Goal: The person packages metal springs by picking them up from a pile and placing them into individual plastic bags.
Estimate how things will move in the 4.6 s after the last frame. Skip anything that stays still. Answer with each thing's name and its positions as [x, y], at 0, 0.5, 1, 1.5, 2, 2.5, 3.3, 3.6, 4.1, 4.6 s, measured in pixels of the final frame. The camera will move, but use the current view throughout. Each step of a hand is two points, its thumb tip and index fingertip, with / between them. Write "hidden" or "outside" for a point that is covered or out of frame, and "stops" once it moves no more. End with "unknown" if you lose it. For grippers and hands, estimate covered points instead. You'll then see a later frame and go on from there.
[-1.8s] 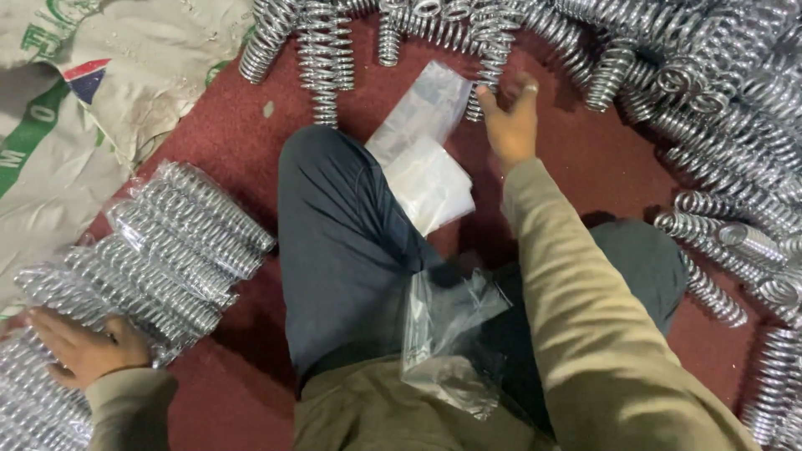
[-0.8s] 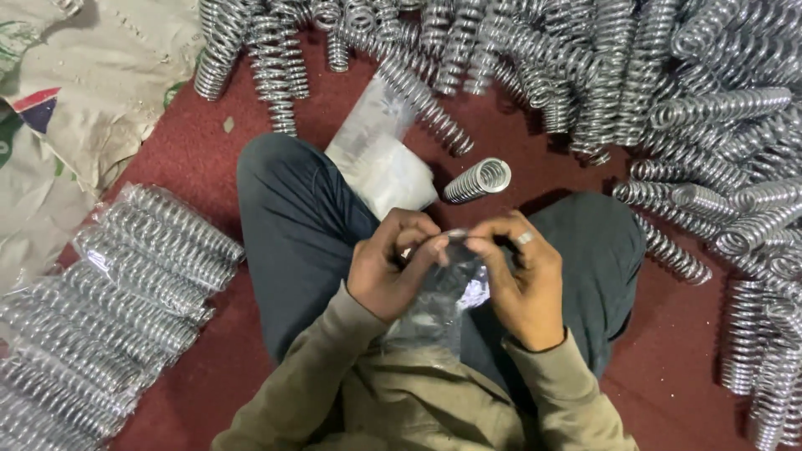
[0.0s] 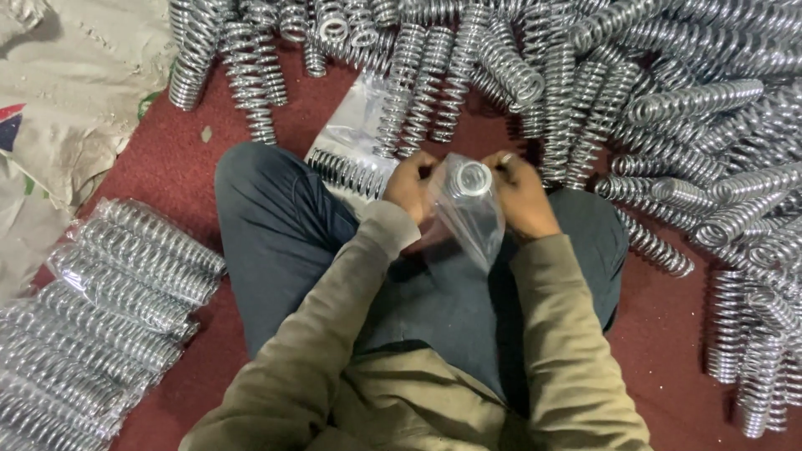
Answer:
chrome coil spring: [461, 180] [466, 191] [478, 231] [450, 238] [43, 354] hidden hidden hidden hidden hidden
clear plastic bag: [466, 213] [466, 191] [479, 234] [473, 233] [54, 352] hidden hidden hidden hidden hidden
chrome coil spring: [351, 173] [351, 173] [351, 173] [351, 173] [351, 173] [338, 154] [330, 241] [231, 263] [428, 297] [361, 70]
chrome coil spring: [460, 75] [460, 75] [460, 75] [460, 75] [460, 75] [479, 137] [567, 330] outside [481, 320] [460, 220]
clear plastic bag: hidden hidden hidden hidden hidden hidden [349, 136] [349, 136] [349, 136] [360, 111]
left hand: [431, 159]/[436, 170] [461, 207]/[450, 185] [485, 242]/[485, 193] [475, 281]/[436, 221] [104, 342]/outside [373, 147]/[314, 137] [314, 212]/[333, 177] [155, 215]/[208, 169] [448, 262]/[431, 226] [336, 112]/[324, 102]
right hand: [485, 173]/[474, 170] [461, 207]/[463, 183] [493, 221]/[491, 237] [507, 246]/[483, 221] [428, 201]/[420, 186] [466, 166]/[468, 170] [561, 336]/[548, 324] outside [467, 327]/[474, 303] [460, 241]/[479, 211]

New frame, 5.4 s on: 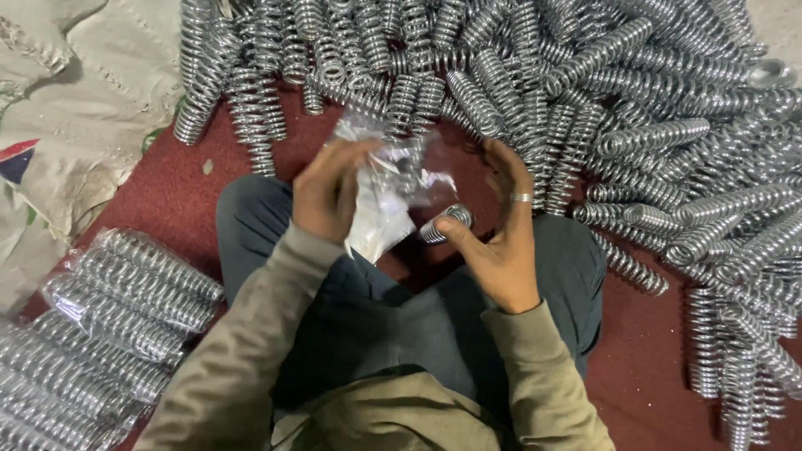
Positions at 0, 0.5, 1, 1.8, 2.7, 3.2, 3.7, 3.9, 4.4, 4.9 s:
chrome coil spring: [445, 225] [445, 225] [445, 225] [435, 229] [303, 249] [69, 334] hidden hidden hidden hidden
clear plastic bag: [399, 169] [430, 367] [456, 255] [438, 222] [302, 249] [69, 334] hidden hidden hidden hidden
chrome coil spring: hidden hidden hidden hidden hidden [509, 141] [518, 124] [507, 163] [431, 245] [431, 245]
clear plastic bag: hidden hidden hidden [340, 156] [340, 156] [340, 156] [355, 147] [347, 149] [397, 262] [412, 365]
left hand: [359, 158]/[378, 147] [441, 302]/[451, 303] [429, 213]/[431, 223] [452, 268]/[430, 230] [343, 269]/[280, 213] [204, 250]/[133, 226] [341, 154]/[313, 140] [312, 138]/[304, 143] [390, 243]/[392, 228] [423, 316]/[425, 321]
right hand: [436, 217]/[500, 145] [481, 302]/[486, 308] [455, 219]/[450, 220] [444, 284]/[451, 235] [377, 333]/[370, 284] [490, 140]/[490, 108] [529, 144]/[536, 127] [522, 188]/[532, 153] [448, 281]/[482, 209] [478, 306]/[482, 315]

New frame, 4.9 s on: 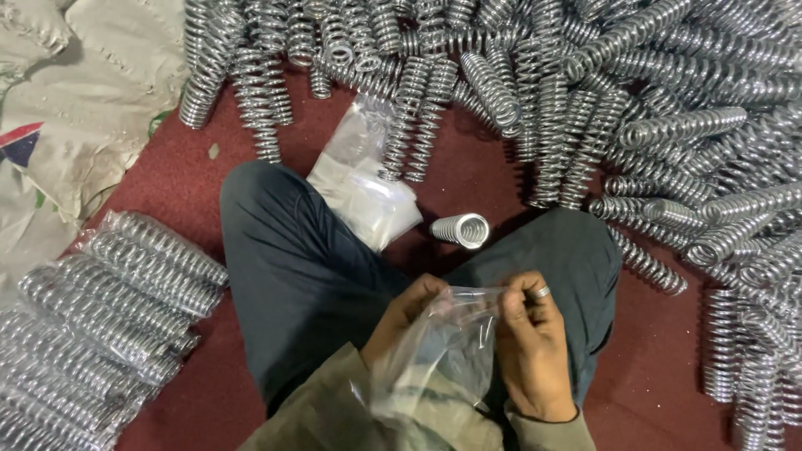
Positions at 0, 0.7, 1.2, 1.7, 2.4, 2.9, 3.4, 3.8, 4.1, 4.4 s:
chrome coil spring: [460, 231] [459, 221] [458, 209] [464, 251] [166, 268] [184, 213] stops
clear plastic bag: [439, 351] [450, 223] [461, 203] [457, 248] [165, 268] [184, 213] stops
chrome coil spring: [430, 119] [430, 119] [430, 119] [430, 119] [430, 119] [442, 114] [457, 181] [451, 185] stops
clear plastic bag: [353, 140] [353, 140] [353, 140] [353, 140] [353, 140] [353, 140] [368, 96] [421, 165] [453, 299] [447, 327]
left hand: [449, 301]/[450, 306] [431, 239]/[428, 197] [468, 241]/[444, 215] [495, 257]/[495, 265] [233, 331]/[204, 278] [316, 179]/[305, 159] [329, 96]/[333, 87] [403, 144]/[409, 127] [458, 245]/[467, 228] [457, 270]/[468, 293]
right hand: [508, 292]/[512, 302] [470, 220]/[474, 212] [441, 274]/[466, 214] [490, 265]/[502, 233] [436, 233]/[444, 213] [438, 154]/[451, 150] [450, 181]/[476, 169] [434, 178]/[460, 100] [500, 236]/[499, 242] [486, 253]/[487, 270]

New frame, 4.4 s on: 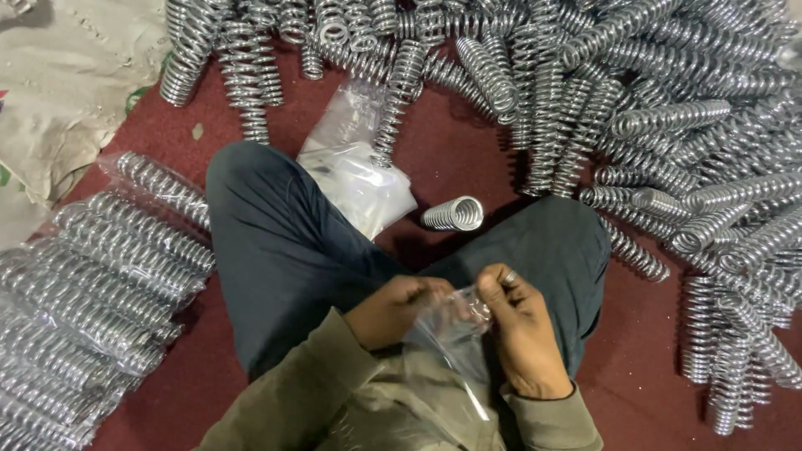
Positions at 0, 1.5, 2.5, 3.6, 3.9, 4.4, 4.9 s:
chrome coil spring: [452, 214] [459, 244] [177, 219] [174, 189] stops
clear plastic bag: [445, 357] [459, 244] [178, 219] [174, 189] stops
chrome coil spring: [396, 103] [396, 103] [411, 101] [461, 199] [461, 199] [461, 199] [460, 206]
clear plastic bag: [345, 123] [345, 123] [345, 123] [449, 244] [468, 304] [474, 286] [467, 261]
left hand: [454, 295]/[465, 317] [480, 236]/[489, 224] [217, 272]/[201, 201] [390, 222]/[408, 261] [463, 262]/[467, 261] [447, 184]/[448, 183] [443, 200]/[441, 209]
right hand: [483, 276]/[484, 293] [461, 266]/[449, 258] [385, 141]/[411, 131] [501, 195]/[480, 223] [501, 255]/[502, 265] [484, 190]/[479, 187] [472, 182]/[469, 191]

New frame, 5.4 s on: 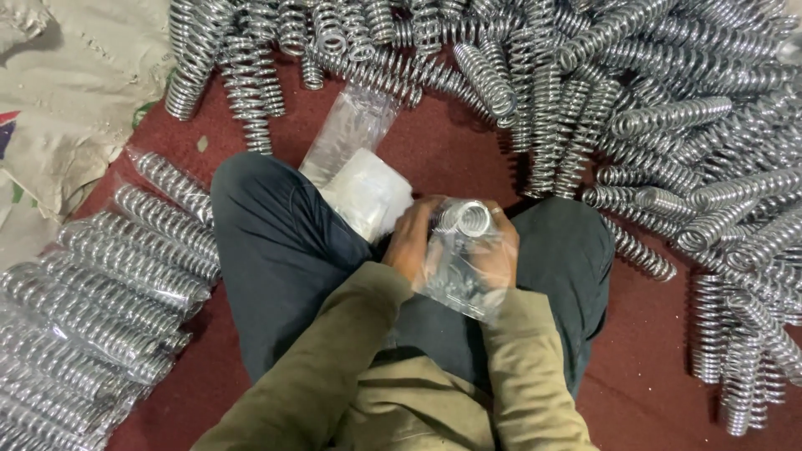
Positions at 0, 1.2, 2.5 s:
chrome coil spring: [462, 219] [422, 275] hidden
clear plastic bag: [464, 257] [428, 275] hidden
chrome coil spring: [586, 138] [586, 138] [434, 184]
clear plastic bag: [351, 132] [351, 132] [357, 116]
left hand: [443, 237]/[443, 198] [442, 275]/[444, 265] [302, 101]/[308, 105]
right hand: [463, 219]/[467, 211] [455, 275]/[449, 229] [418, 188]/[444, 161]

